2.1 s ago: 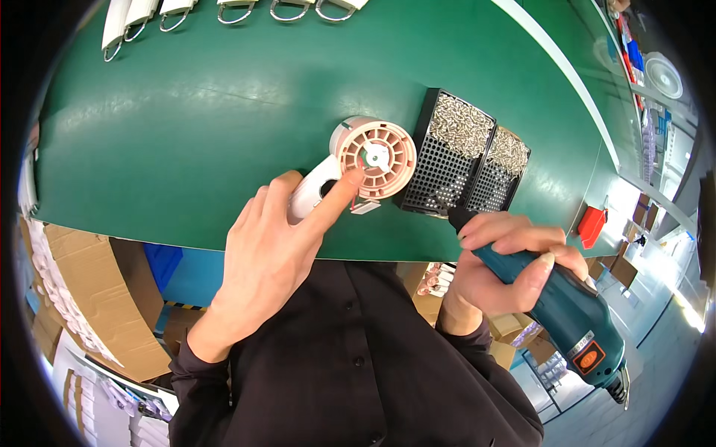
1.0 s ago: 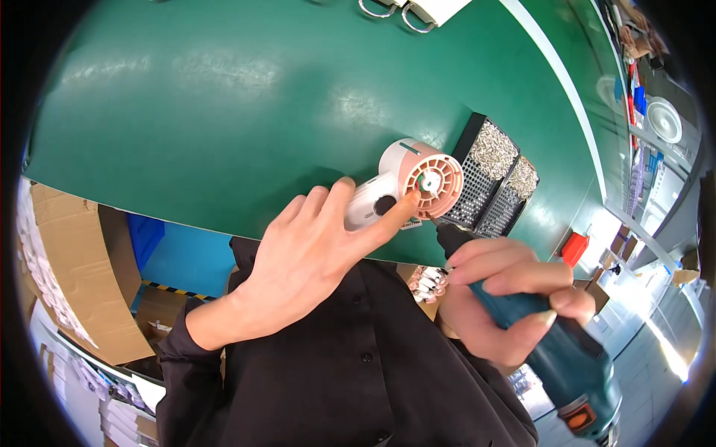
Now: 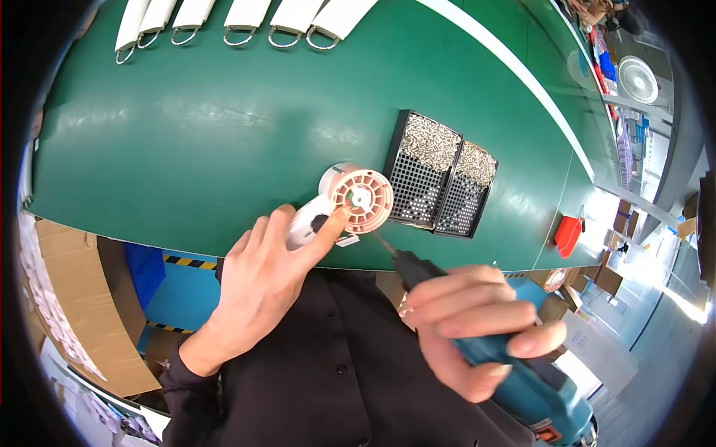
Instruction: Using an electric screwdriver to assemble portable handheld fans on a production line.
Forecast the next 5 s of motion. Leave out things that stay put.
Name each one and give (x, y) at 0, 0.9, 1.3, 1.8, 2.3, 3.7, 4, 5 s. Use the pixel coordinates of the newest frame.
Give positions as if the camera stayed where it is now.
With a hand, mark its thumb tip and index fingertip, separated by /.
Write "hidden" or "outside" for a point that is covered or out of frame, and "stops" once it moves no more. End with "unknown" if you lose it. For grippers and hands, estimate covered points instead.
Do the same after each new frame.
teal electric screwdriver: (498, 355) (514, 294) (519, 325) (467, 309) (444, 318) (529, 269) (530, 260) (532, 293)
white and pink handheld fan: (330, 212) (324, 210) (338, 219) (343, 221) (343, 218) (317, 215) (302, 216) (286, 219)
left hand: (299, 248)/(344, 212) (299, 248)/(340, 209) (297, 255)/(345, 218) (303, 256)/(345, 220) (308, 254)/(346, 215) (305, 250)/(337, 213) (304, 251)/(329, 214) (298, 250)/(325, 208)
right hand: (479, 387)/(523, 334) (496, 261)/(509, 247) (549, 343)/(576, 300) (480, 324)/(514, 250) (393, 263)/(428, 229) (532, 244)/(540, 233) (539, 242)/(541, 228) (538, 275)/(543, 265)

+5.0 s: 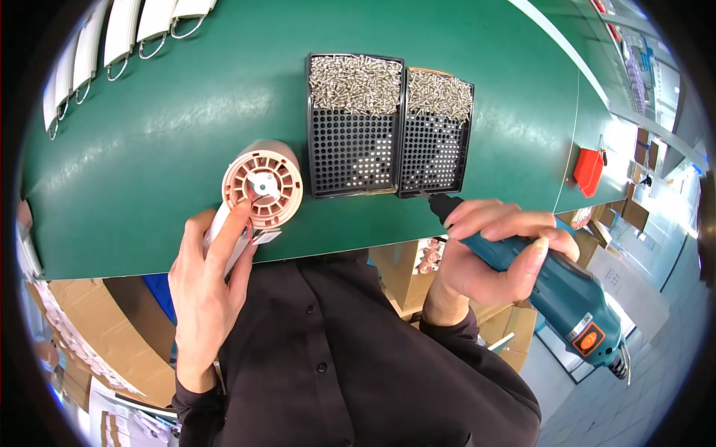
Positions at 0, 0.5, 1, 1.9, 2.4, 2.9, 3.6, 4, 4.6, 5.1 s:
teal electric screwdriver: (535, 277) (540, 303) (362, 408) (385, 360) outside (454, 346) (414, 270) (549, 258) (520, 244) (526, 324)
white and pink handheld fan: (239, 212) (247, 208) (272, 204) (274, 204) (172, 161) hidden hidden hidden hidden hidden
white and pink handheld fan: hidden hidden hidden hidden hidden hidden (32, 227) (52, 242) (205, 151) (232, 132)
left hand: (245, 247)/(243, 201) (252, 245)/(254, 205) (247, 253)/(265, 206) (256, 247)/(230, 200) (172, 215)/(136, 168) unknown
right hand: (542, 252)/(552, 232) (571, 312)/(585, 271) outside (283, 255)/(339, 177) outside (388, 327)/(421, 274) (285, 230)/(318, 183) (529, 197)/(564, 180) (476, 170)/(521, 148) (569, 331)/(608, 269)

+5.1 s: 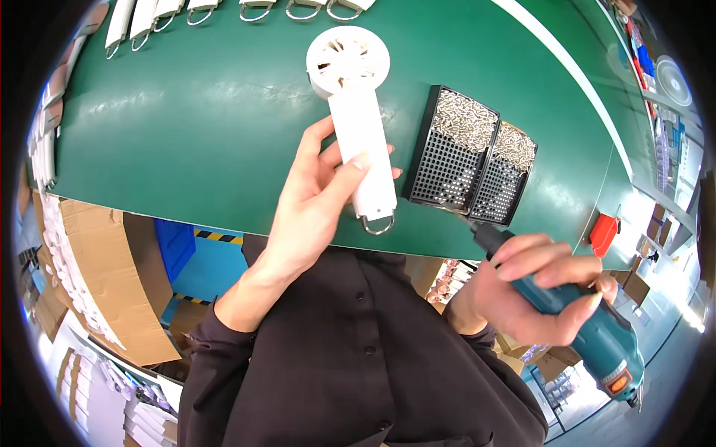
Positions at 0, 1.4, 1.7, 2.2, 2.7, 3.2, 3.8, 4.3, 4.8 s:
teal electric screwdriver: (565, 311) (530, 347) (568, 293) (565, 277) (561, 278) (567, 298) (545, 302) (482, 310) (493, 329)
white and pink handheld fan: (358, 121) (353, 127) (335, 129) (337, 155) (338, 150) (358, 176) (369, 183) (371, 184) (367, 180)
left hand: (365, 158)/(355, 115) (378, 177)/(347, 119) (323, 183)/(303, 129) (312, 198)/(330, 134) (309, 199)/(352, 141) (331, 216)/(373, 176) (341, 221)/(379, 181) (340, 224)/(376, 179) (338, 218)/(377, 172)
right hand: (592, 317)/(617, 276) (547, 364)/(589, 331) (578, 269)/(597, 252) (557, 235)/(578, 230) (558, 235)/(575, 233) (593, 292)/(613, 261) (584, 314)/(609, 245) (473, 296)/(511, 254) (500, 320)/(544, 280)

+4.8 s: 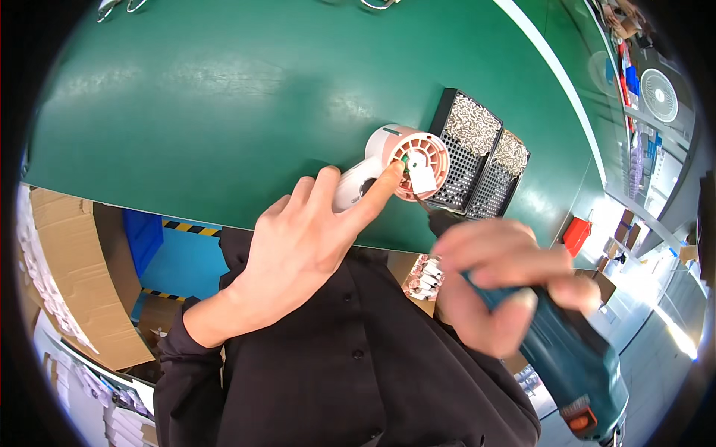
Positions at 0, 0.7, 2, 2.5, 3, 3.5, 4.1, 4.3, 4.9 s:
teal electric screwdriver: (531, 326) (557, 282) (528, 290) (539, 347) (567, 283) (563, 280) (564, 314) (564, 302) (571, 288)
white and pink handheld fan: (375, 177) (374, 186) (372, 198) stops
left hand: (339, 215)/(391, 170) (322, 218)/(390, 187) (336, 230)/(385, 199) (331, 227)/(387, 196) (322, 226)/(383, 194) (323, 226)/(380, 193) (321, 227)/(388, 194) (325, 229)/(386, 197) (329, 233)/(337, 178)
right hand: (535, 319)/(574, 284) (547, 247)/(566, 237) (526, 253)/(546, 210) (553, 333)/(604, 294) (574, 254)/(582, 251) (561, 244)/(575, 245) (589, 334)/(620, 286) (586, 308)/(615, 262) (537, 232)/(566, 221)

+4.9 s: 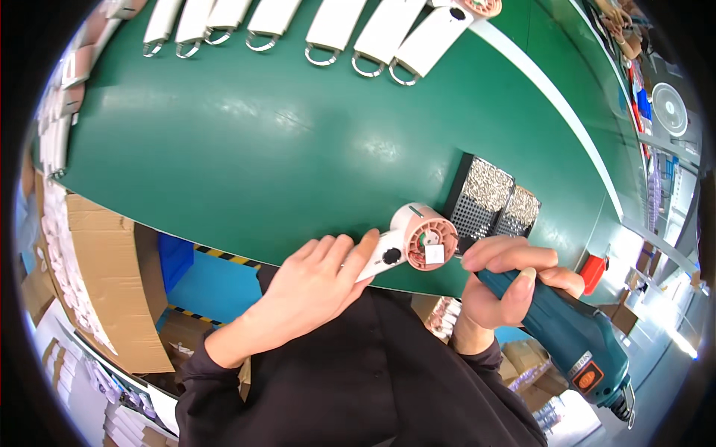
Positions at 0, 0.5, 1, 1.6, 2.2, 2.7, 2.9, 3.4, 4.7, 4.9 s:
teal electric screwdriver: (550, 324) (561, 373) (542, 372) (507, 302) (492, 314) (493, 330) (549, 344) (556, 316) (521, 352) (515, 349)
white and pink handheld fan: (395, 250) (390, 206) (499, 53) (448, 102) stops
white and pink handheld fan: hidden (43, 137) (43, 137) (43, 137) (43, 137) (60, 152) (78, 152) (349, 205) (414, 195) (413, 193)
left hand: (361, 276)/(370, 231) (362, 242)/(366, 190) (482, 83)/(477, 46) (258, 72)/(236, 46) (89, 148)/(75, 132) (75, 145)/(65, 143) (82, 150)/(77, 151) (256, 181)/(255, 171) (423, 239)/(407, 196) (424, 238)/(406, 196)
right hand: (523, 280)/(550, 270) (564, 370)/(588, 353) (541, 345)/(558, 338) (480, 296)/(506, 255) (455, 287)/(491, 267) (454, 285)/(490, 285) (543, 320)/(559, 304) (557, 287)/(576, 278) (535, 358)/(553, 326) (527, 354)/(544, 322)

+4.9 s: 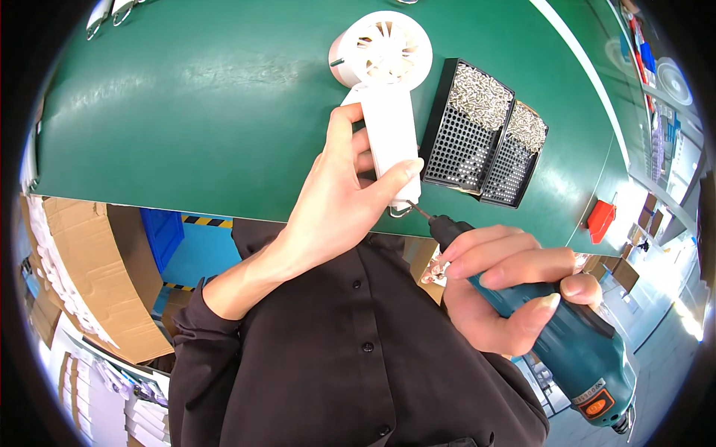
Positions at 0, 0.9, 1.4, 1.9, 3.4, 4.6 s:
teal electric screwdriver: (539, 315) (546, 345) (581, 279) (578, 275) (529, 341) (578, 266)
white and pink handheld fan: (387, 108) (370, 109) (364, 135) (361, 151) (375, 167) (363, 166)
left hand: (407, 165)/(380, 117) (397, 168)/(371, 117) (300, 179)/(306, 120) (314, 190)/(317, 126) (332, 205)/(389, 163) (326, 206)/(382, 161)
right hand: (555, 321)/(582, 276) (550, 379)/(596, 342) (596, 263)/(608, 247) (575, 237)/(586, 221) (509, 354)/(564, 310) (575, 223)/(594, 218)

